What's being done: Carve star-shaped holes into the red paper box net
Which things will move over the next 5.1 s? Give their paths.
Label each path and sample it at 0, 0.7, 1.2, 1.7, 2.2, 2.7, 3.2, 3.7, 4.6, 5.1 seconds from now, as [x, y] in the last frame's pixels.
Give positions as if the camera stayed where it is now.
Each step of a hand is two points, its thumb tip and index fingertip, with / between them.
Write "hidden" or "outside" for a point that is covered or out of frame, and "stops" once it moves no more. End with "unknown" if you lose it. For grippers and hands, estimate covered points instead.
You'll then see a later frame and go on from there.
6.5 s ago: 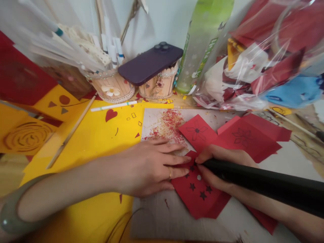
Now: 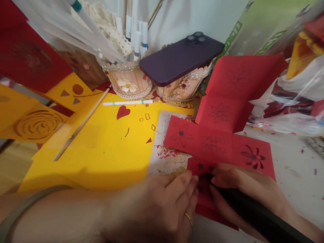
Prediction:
red paper box net: [215, 143] [214, 143] [215, 143] [230, 154] [246, 159] [242, 155] [240, 157] [238, 159] [238, 155] [238, 159]
dark green-black craft knife: [256, 215] [255, 204] [264, 198] [299, 209] [281, 201] [270, 202] [265, 207] [262, 213] [261, 199] [258, 202]
left hand: [190, 205]/[200, 189] [190, 203]/[199, 191] [188, 209]/[199, 192] [191, 199]/[197, 184] [187, 186]/[191, 180] [187, 189]/[195, 181] stops
right hand: [213, 184]/[221, 195] [218, 180]/[219, 185] [222, 173]/[225, 177] [223, 188]/[226, 189] [210, 177]/[211, 179] [211, 177]/[213, 181] [210, 180]/[211, 184] [213, 183]/[212, 190] [213, 178]/[215, 181] [209, 181]/[212, 185]

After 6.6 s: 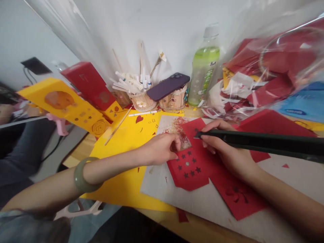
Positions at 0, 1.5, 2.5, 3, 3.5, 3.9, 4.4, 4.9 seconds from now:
red paper box net: [215, 159] [234, 172] [226, 194] [218, 198] [211, 184] [195, 186] [181, 184] [192, 180]
dark green-black craft knife: [256, 141] [309, 207] stops
left hand: [175, 156]/[177, 151] [165, 203]/[159, 170] outside outside outside outside/[197, 229] outside/[184, 231] outside/[182, 205]
right hand: [202, 135]/[204, 133] outside outside/[236, 212] outside/[233, 224] [202, 241]/[223, 211] [204, 241]/[203, 201] outside/[197, 198] [201, 222]/[207, 182]

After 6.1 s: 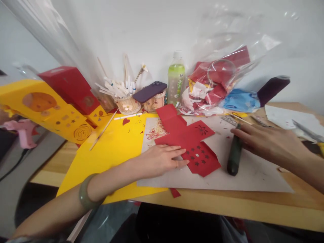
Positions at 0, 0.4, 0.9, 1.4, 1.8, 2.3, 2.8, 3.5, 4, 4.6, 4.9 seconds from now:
red paper box net: [185, 137] [169, 141] [159, 139] [157, 138] [158, 138] [158, 138] stops
dark green-black craft knife: [235, 153] [278, 133] [226, 126] [210, 140] [207, 146] [204, 150] [204, 150] [205, 148] [210, 136] [206, 150] [202, 152]
left hand: [172, 162]/[187, 163] [185, 174]/[192, 163] [172, 154]/[178, 148] [173, 147]/[174, 147] [174, 147]/[175, 145] [174, 147]/[174, 146] [173, 147]/[174, 147] [172, 148]/[173, 149] [177, 155]/[182, 154] [174, 150]/[180, 149] [174, 152]/[181, 149]
right hand: [244, 139]/[235, 134] [252, 130]/[259, 130] [186, 136]/[187, 132] [186, 139]/[185, 138] [186, 142]/[184, 140] [186, 143]/[184, 143] [186, 143]/[183, 143] [186, 144]/[184, 142] [187, 134]/[187, 132] [188, 144]/[188, 141] [188, 144]/[187, 144]

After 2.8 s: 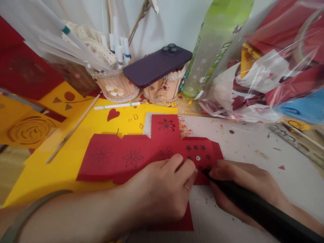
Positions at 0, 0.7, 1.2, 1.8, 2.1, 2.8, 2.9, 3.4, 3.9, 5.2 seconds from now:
dark green-black craft knife: [258, 209] [260, 203] [280, 187] [259, 207] [248, 205] [238, 206] [238, 207] [240, 203] [238, 205] [279, 217]
left hand: [189, 180]/[188, 174] [187, 180]/[186, 176] [196, 198]/[202, 191] [191, 188]/[200, 181] [190, 192]/[200, 181] [194, 193]/[201, 180] [193, 193]/[200, 180] [193, 194]/[201, 180] [193, 194]/[201, 181] [194, 199]/[197, 184]
right hand: [215, 178]/[214, 185] [214, 178]/[216, 180] [220, 162]/[221, 158] [219, 179]/[222, 179] [218, 179]/[219, 183] [215, 184]/[224, 195] [216, 184]/[224, 198] [217, 179]/[222, 188] [216, 183]/[225, 197] [217, 192]/[216, 198]

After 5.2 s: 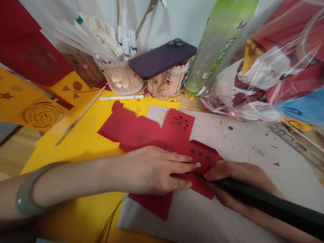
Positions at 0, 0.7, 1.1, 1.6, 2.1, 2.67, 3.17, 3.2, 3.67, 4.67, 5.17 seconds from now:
dark green-black craft knife: [266, 202] [259, 200] [258, 200] [255, 199] [255, 200] [256, 206] [260, 188] [261, 187] [259, 201] [262, 202] [260, 194]

